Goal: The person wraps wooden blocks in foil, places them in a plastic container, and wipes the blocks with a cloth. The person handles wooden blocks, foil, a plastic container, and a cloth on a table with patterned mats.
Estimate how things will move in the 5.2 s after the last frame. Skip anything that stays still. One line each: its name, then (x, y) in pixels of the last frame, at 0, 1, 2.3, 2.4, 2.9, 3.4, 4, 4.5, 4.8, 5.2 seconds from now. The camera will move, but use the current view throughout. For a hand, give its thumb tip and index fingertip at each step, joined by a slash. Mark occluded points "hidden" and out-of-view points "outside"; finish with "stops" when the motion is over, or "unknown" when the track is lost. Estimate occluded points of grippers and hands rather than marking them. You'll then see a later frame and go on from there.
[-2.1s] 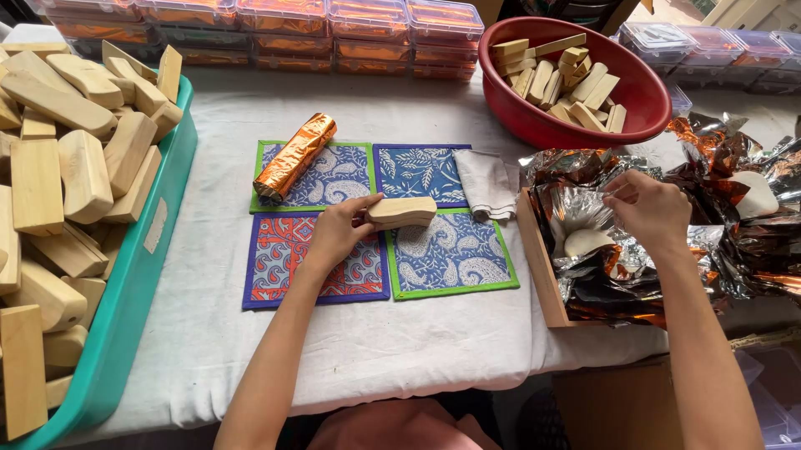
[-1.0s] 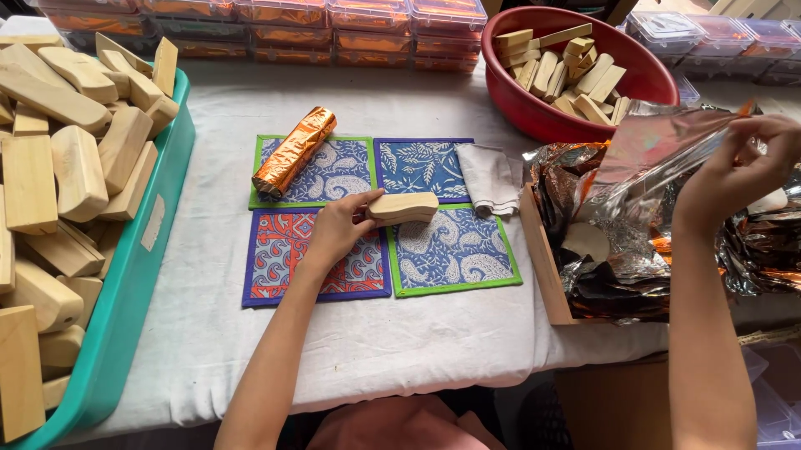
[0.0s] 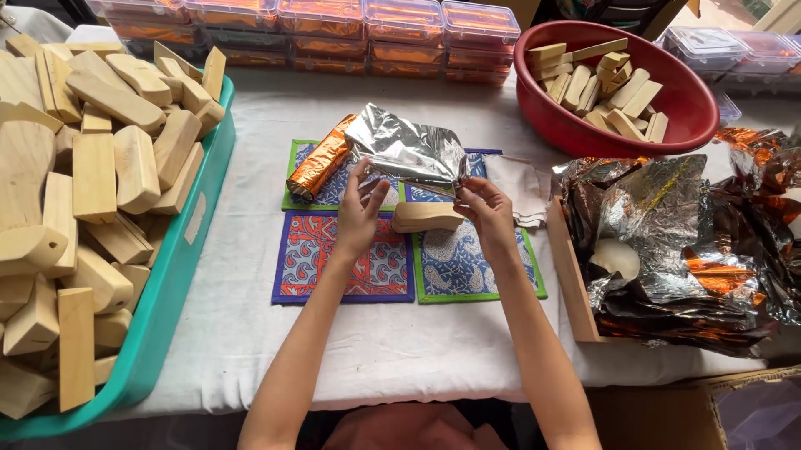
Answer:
stack of wooden blocks: (427, 217) (427, 217) (427, 217) (427, 217) (432, 219) (433, 219) (492, 175) (444, 212) (443, 217) (435, 228)
copper and silver foil sheet: (408, 150) (410, 200) (410, 183) (410, 186) (391, 168) (400, 157) (419, 184) (408, 180) stops
left hand: (387, 186)/(367, 160) (380, 181)/(352, 152) (439, 253)/(437, 197) (427, 234)/(438, 204) (407, 205)/(411, 184) (409, 210)/(417, 181) (429, 244)/(450, 226) (440, 266)/(438, 243) (420, 234)/(420, 204) (418, 247)/(418, 212)
right hand: (465, 190)/(461, 180) (451, 198)/(452, 182) (456, 200)/(457, 189) (457, 198)/(455, 185) (438, 233)/(448, 188) (436, 236)/(437, 204) (490, 195)/(503, 171) (447, 222)/(454, 203) (446, 228)/(452, 207) (443, 239)/(442, 206)

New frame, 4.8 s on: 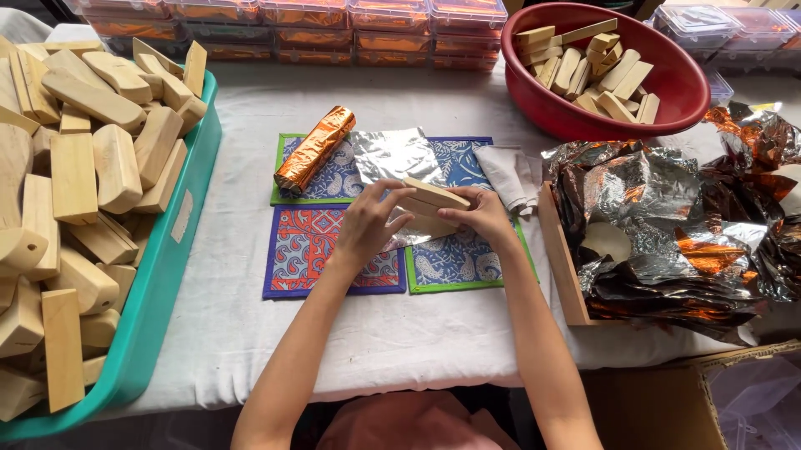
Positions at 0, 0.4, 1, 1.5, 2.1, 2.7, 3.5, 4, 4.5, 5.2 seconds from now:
stack of wooden blocks: (432, 204) (423, 215) (419, 217) (419, 215) (420, 214) (424, 212) (425, 212) (422, 208) (421, 207) (419, 218)
copper and silver foil sheet: (397, 165) (397, 165) (397, 165) (397, 165) (397, 165) (401, 170) (403, 172) (409, 176) (409, 179) (410, 192)
left hand: (412, 222)/(411, 191) (411, 235)/(409, 199) (407, 235)/(402, 202) (418, 240)/(412, 190) (408, 233)/(406, 178) (424, 249)/(422, 226) (426, 237)/(415, 219) (406, 217)/(403, 208) (406, 220)/(404, 200) (404, 212)/(401, 209)
right hand: (439, 215)/(444, 194) (436, 226)/(434, 193) (434, 236)/(432, 194) (438, 234)/(434, 194) (435, 234)/(435, 192) (436, 233)/(436, 194) (436, 234)/(430, 196) (436, 230)/(435, 202) (436, 222)/(435, 203) (441, 214)/(441, 214)

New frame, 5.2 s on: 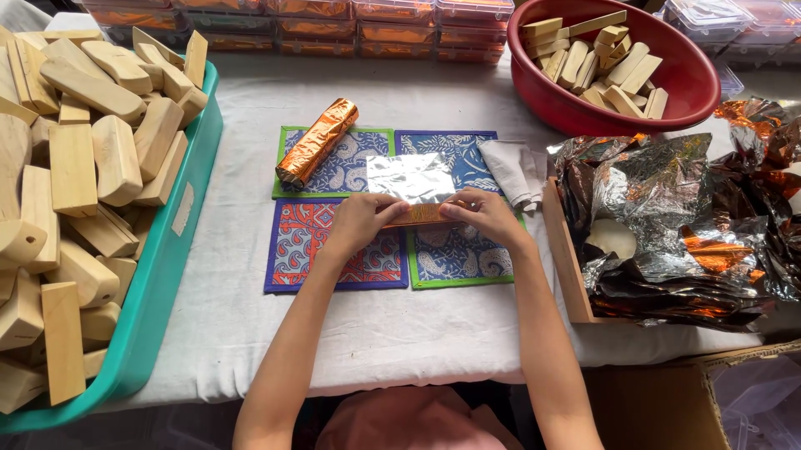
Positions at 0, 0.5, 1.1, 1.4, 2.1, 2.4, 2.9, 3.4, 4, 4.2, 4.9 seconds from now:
left hand: (406, 208)/(403, 205) (408, 208)/(401, 209) (422, 217)/(408, 211) (427, 229)/(413, 216) (425, 224)/(411, 214) (421, 216)/(412, 205) (409, 232)/(410, 202) (421, 235)/(408, 191) (398, 190)/(372, 157) (401, 196)/(376, 163) (401, 197)/(394, 190)
right hand: (443, 210)/(443, 210) (444, 208)/(442, 213) (443, 207)/(440, 212) (442, 205)/(440, 207) (436, 237)/(432, 207) (432, 243)/(430, 202) (436, 231)/(431, 199) (428, 238)/(437, 200) (430, 238)/(437, 199) (430, 239)/(436, 198) (440, 207)/(472, 153)

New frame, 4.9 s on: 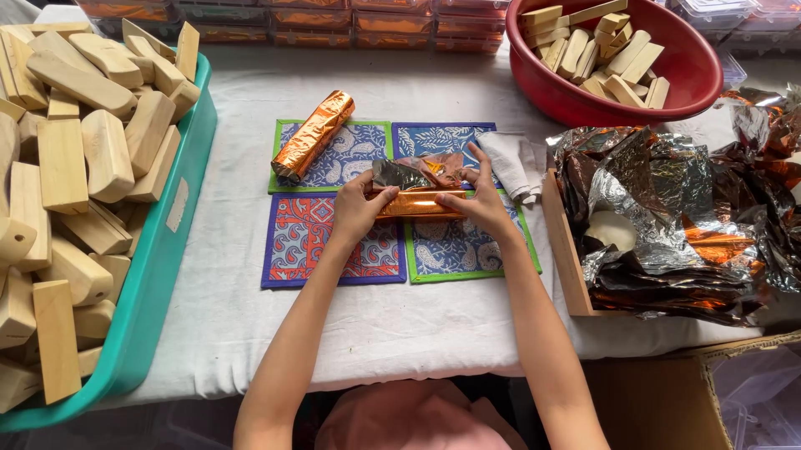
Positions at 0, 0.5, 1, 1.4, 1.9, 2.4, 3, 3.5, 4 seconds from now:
stack of wooden blocks: (418, 204) (420, 204) (423, 202) (423, 209) (423, 201) (424, 200) (422, 201) (425, 202) (413, 184)
copper and silver foil sheet: (418, 189) (420, 202) (423, 200) (423, 209) (423, 201) (424, 200) (422, 201) (425, 202) (413, 184)
left hand: (397, 189)/(390, 182) (416, 213)/(405, 170) (415, 211)/(415, 198) (416, 205)/(413, 201) (414, 218)/(412, 189) (414, 216)/(411, 188) (414, 215)/(408, 187) (416, 201)/(408, 193) (397, 183)/(401, 189)
right hand: (436, 199)/(469, 144) (442, 203)/(437, 190) (434, 215)/(438, 188) (437, 208)/(436, 197) (435, 200)/(435, 193) (452, 172)/(465, 161) (450, 178)/(468, 150) (465, 168)/(481, 138) (470, 159)/(492, 152)

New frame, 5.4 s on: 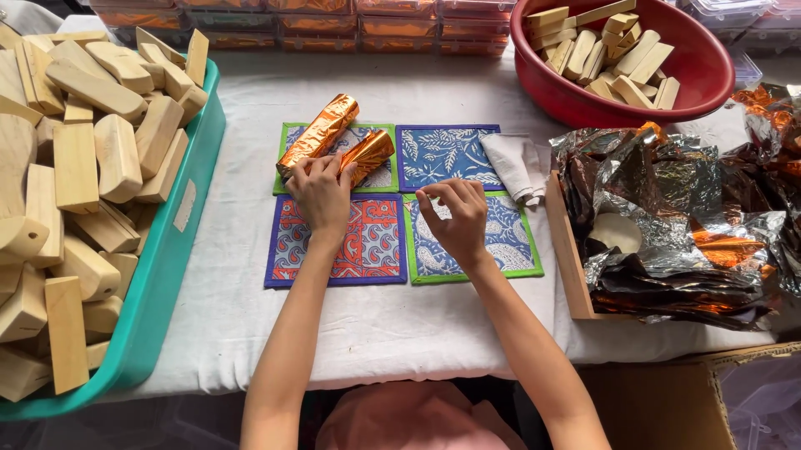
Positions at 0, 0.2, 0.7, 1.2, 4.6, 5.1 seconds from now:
stack of wooden blocks: (359, 159) (359, 157) (350, 145) (339, 142) (337, 152) (337, 152)
copper and silver foil sheet: (359, 159) (359, 157) (350, 145) (339, 142) (337, 152) (337, 152)
left hand: (353, 165)/(338, 153) (350, 161)/(338, 152) (341, 145)/(328, 142) (325, 143)/(314, 143) (453, 235)/(448, 201) (452, 236)/(446, 202)

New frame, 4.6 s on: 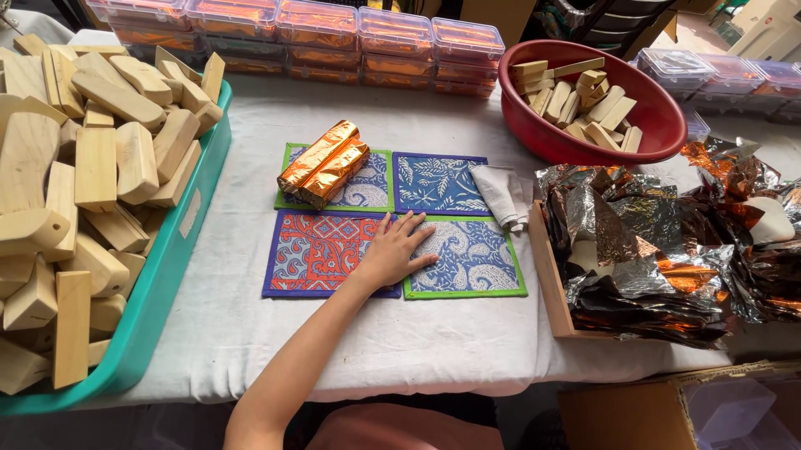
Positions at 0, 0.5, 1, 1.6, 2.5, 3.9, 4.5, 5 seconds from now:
clear plastic lidded container: hidden hidden (704, 217) (409, 224) (420, 220) (440, 218) (442, 218) (413, 227)
left hand: (437, 259)/(433, 227) (436, 260)/(432, 228) (429, 244)/(423, 216) (382, 207)/(376, 188) (398, 226)/(405, 193) (412, 214)/(411, 200) (412, 220)/(412, 200) (368, 188)/(363, 181)

